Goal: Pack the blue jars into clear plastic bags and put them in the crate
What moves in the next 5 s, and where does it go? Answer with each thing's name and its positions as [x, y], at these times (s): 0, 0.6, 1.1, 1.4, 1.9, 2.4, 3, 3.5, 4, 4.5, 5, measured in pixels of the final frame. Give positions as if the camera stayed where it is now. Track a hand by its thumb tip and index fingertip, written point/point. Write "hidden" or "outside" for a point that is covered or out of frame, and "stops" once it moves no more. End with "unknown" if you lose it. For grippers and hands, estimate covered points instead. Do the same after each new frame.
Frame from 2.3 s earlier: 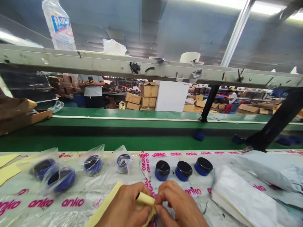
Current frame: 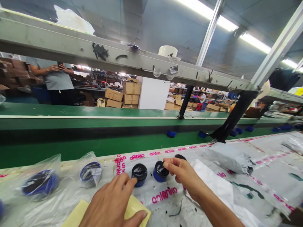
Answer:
yellow sticker backing strip: [136, 210] [135, 209] [135, 209] [135, 209] [135, 209] [135, 209] [133, 212] [136, 217] [137, 219] hidden hidden
blue jar with black lid: [160, 171] [162, 168] [163, 168] [163, 169] [163, 168] [161, 167] [160, 163] stops
left hand: [142, 213]/[139, 185] [160, 177]/[160, 166] [160, 179]/[161, 167] [159, 178]/[161, 166] [159, 176]/[161, 166] [159, 175]/[160, 166] [136, 213]/[139, 198] [131, 221]/[139, 216] [132, 216]/[136, 218] [167, 201]/[170, 196] [175, 188]/[177, 194]
right hand: [164, 163]/[169, 171] [165, 163]/[170, 171] [165, 165]/[171, 173] [166, 165]/[170, 173] [165, 165]/[165, 169] [166, 162]/[165, 161] outside/[141, 212] [149, 216]/[144, 216] [155, 209]/[153, 214] [175, 191]/[173, 199] [199, 179]/[189, 181]

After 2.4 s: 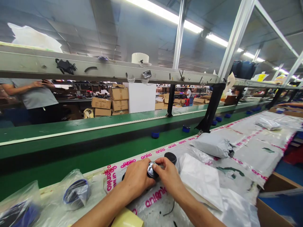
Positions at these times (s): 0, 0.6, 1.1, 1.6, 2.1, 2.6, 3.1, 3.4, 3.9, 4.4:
yellow sticker backing strip: [128, 220] [128, 224] outside outside hidden hidden hidden hidden hidden hidden
left hand: [150, 179]/[151, 169] [126, 225]/[130, 208] outside outside [155, 204]/[158, 198] [164, 189]/[166, 194] [172, 165]/[168, 141] [168, 164]/[172, 140] stops
right hand: [155, 164]/[155, 163] outside/[135, 223] [143, 225]/[138, 226] [147, 216]/[146, 221] [161, 192]/[162, 200] [182, 174]/[176, 178] [178, 154]/[179, 157] [180, 154]/[180, 157] [178, 156]/[180, 159] [177, 157]/[179, 159]

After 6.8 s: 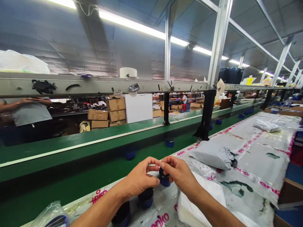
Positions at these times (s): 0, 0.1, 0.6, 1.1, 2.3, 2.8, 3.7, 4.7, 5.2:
blue jar with black lid: [131, 154] [131, 154] [129, 156] [112, 167] [72, 222] outside outside [80, 225] outside
left hand: [157, 184]/[161, 167] [158, 185]/[162, 170] [124, 163]/[134, 150] [112, 177]/[114, 160] [69, 207]/[92, 200] [63, 213]/[88, 194] [67, 215]/[90, 197] [70, 216]/[92, 201] [73, 214]/[91, 203]
right hand: [160, 163]/[161, 167] [160, 164]/[160, 169] [164, 159]/[163, 164] [142, 173]/[142, 181] [78, 219]/[88, 226] outside [80, 223]/outside outside/[89, 223] [81, 222]/[92, 217]

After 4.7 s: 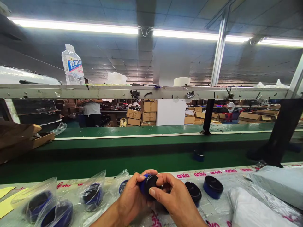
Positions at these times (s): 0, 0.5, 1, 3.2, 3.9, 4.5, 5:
blue jar with black lid: [150, 186] [149, 189] [145, 191] [153, 197] stops
right hand: [154, 191]/[157, 188] [154, 184]/[157, 185] [147, 203]/[143, 181] outside outside/[255, 226] unknown

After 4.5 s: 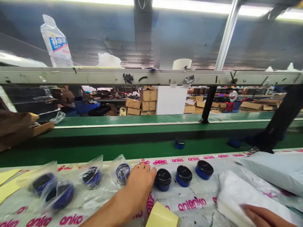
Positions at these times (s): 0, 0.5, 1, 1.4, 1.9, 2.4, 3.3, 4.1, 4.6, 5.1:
blue jar with black lid: [145, 179] [145, 179] [145, 179] [145, 179] [145, 179] [143, 180] [143, 177] [141, 173] [139, 174] [144, 171]
clear plastic bag: hidden [238, 198] [167, 190] [147, 150] [144, 163] [145, 163] [144, 171] [142, 168] [140, 171] [146, 169]
left hand: [144, 190]/[154, 174] [164, 189]/[170, 173] [171, 181]/[162, 180] [134, 157]/[141, 157] [135, 181]/[144, 177] [143, 187]/[142, 170] [136, 189]/[139, 182] [138, 169]/[140, 165] [133, 171]/[139, 165] [135, 168]/[136, 161]

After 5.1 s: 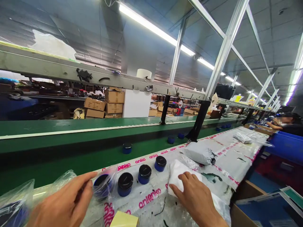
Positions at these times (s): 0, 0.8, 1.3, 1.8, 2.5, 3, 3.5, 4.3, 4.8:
blue jar with black lid: [125, 183] [125, 183] [125, 183] [125, 183] [125, 183] [125, 183] [125, 188] [123, 184] [128, 176]
clear plastic bag: hidden [182, 177] [180, 179] [161, 183] [130, 165] [126, 169] [128, 174] [125, 178] [129, 170]
left hand: [90, 185]/[93, 176] [147, 192]/[149, 194] [175, 191]/[175, 192] [160, 174]/[152, 178] [120, 174]/[123, 176] [111, 179]/[117, 179] [110, 190]/[117, 193] [123, 192]/[118, 187] unknown
right hand: [173, 183]/[177, 183] [183, 184]/[178, 185] [183, 171]/[181, 177] [160, 174]/[163, 175] [135, 167]/[134, 169] [133, 169]/[132, 170] [135, 184]/[136, 187] [131, 194]/[131, 187] [134, 178]/[136, 175]

